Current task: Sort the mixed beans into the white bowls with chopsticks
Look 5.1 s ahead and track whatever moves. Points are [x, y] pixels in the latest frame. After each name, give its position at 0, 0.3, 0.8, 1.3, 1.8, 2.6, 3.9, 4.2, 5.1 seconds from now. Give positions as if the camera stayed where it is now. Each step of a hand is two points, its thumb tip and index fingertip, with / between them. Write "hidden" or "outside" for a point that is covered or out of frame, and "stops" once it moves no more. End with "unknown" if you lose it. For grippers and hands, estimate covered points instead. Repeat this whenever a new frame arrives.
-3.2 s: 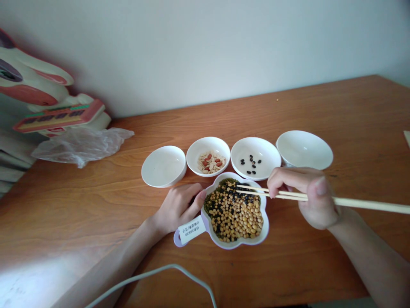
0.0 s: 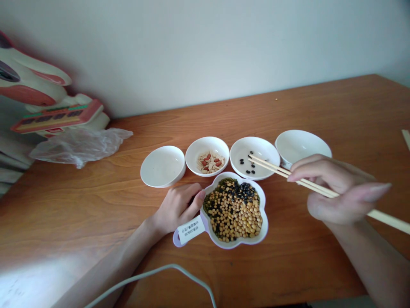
pair of wooden chopsticks: [327, 192] [330, 197] [316, 198] [312, 198] [324, 199] [331, 199] [311, 201] stops
right hand: [382, 194]/[292, 185] [396, 190]/[292, 193] [338, 188]/[277, 203] [323, 183]/[273, 202] [383, 189]/[289, 202] [405, 197]/[297, 197] [324, 187]/[274, 209] [319, 185]/[273, 209] [320, 188]/[272, 210]

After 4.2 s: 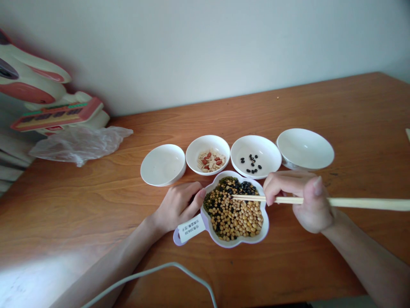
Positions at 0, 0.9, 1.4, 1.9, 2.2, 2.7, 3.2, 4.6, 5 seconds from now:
pair of wooden chopsticks: [311, 201] [310, 202] [304, 201] [303, 203] [306, 204] [303, 204] [310, 206] [302, 202] [308, 204]
right hand: [320, 185]/[272, 209] [321, 188]/[271, 209] [301, 185]/[267, 205] [298, 189]/[266, 207] [309, 190]/[268, 207] [296, 189]/[264, 207] [320, 195]/[270, 209] [298, 185]/[265, 205] [312, 192]/[269, 206]

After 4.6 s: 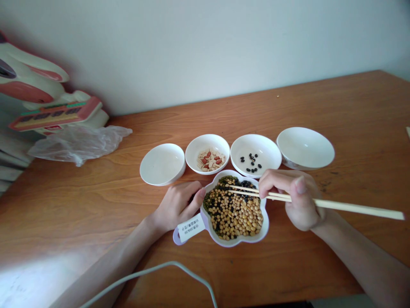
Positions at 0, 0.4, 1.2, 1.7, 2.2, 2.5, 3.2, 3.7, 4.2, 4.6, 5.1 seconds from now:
pair of wooden chopsticks: [301, 201] [307, 203] [303, 200] [316, 203] [325, 198] [330, 195] [317, 192] [319, 192] [316, 193] [317, 193] [320, 194]
black bean: hidden hidden hidden [233, 185] [241, 166] [246, 155] stops
right hand: [297, 184]/[264, 204] [311, 191]/[268, 205] [300, 182]/[266, 202] [337, 188]/[275, 205] unknown

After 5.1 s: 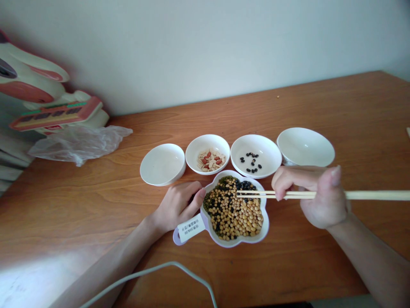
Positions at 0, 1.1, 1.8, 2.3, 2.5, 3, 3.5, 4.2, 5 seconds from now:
pair of wooden chopsticks: [322, 195] [320, 192] [299, 199] [301, 201] [307, 201] [339, 188] [340, 195] [318, 200] [320, 198]
black bean: hidden hidden hidden hidden [223, 195] [244, 158] hidden hidden hidden
right hand: [340, 173]/[283, 205] [343, 161]/[280, 203] [305, 177]/[266, 205] [306, 178]/[266, 208] [321, 178]/[269, 208] outside/[307, 185] outside/[302, 202] [317, 185]/[276, 202] [319, 181]/[277, 200]

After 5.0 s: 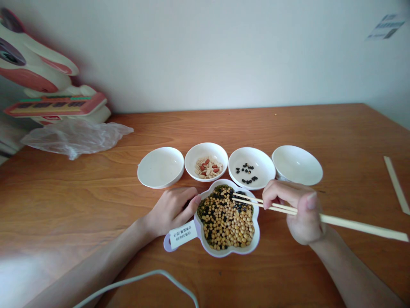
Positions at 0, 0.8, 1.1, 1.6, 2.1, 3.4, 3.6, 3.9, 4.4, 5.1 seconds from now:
pair of wooden chopsticks: [307, 215] [304, 217] [307, 218] [331, 223] [314, 218] [299, 217] [311, 218] [327, 219] [317, 213] [277, 213]
black bean: hidden hidden [233, 197] [249, 171] hidden hidden hidden hidden hidden hidden
black bean: hidden hidden hidden hidden hidden hidden [229, 189] [242, 174] hidden hidden
right hand: [307, 199]/[270, 213] [301, 203]/[266, 214] [309, 205]/[269, 218] outside/[305, 216] [350, 206]/[278, 216] [309, 198]/[261, 216] [353, 209]/[276, 215] outside/[300, 212] [338, 192]/[277, 206] [261, 192]/[246, 210]

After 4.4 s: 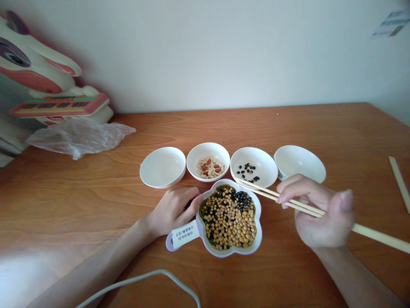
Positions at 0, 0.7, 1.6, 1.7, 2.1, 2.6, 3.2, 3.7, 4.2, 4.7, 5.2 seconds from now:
pair of wooden chopsticks: [322, 214] [280, 213] [280, 215] [282, 215] [281, 217] [281, 216] [282, 216] [282, 217] [279, 217] [278, 216] [276, 225]
right hand: [343, 193]/[280, 206] [264, 192]/[249, 210] [273, 193]/[250, 213] [275, 193]/[251, 214] [280, 197]/[250, 215] [272, 196]/[250, 216] [276, 196]/[252, 216] [280, 195]/[251, 215] [274, 197]/[248, 213] [270, 198]/[248, 215] [268, 212]/[248, 221]

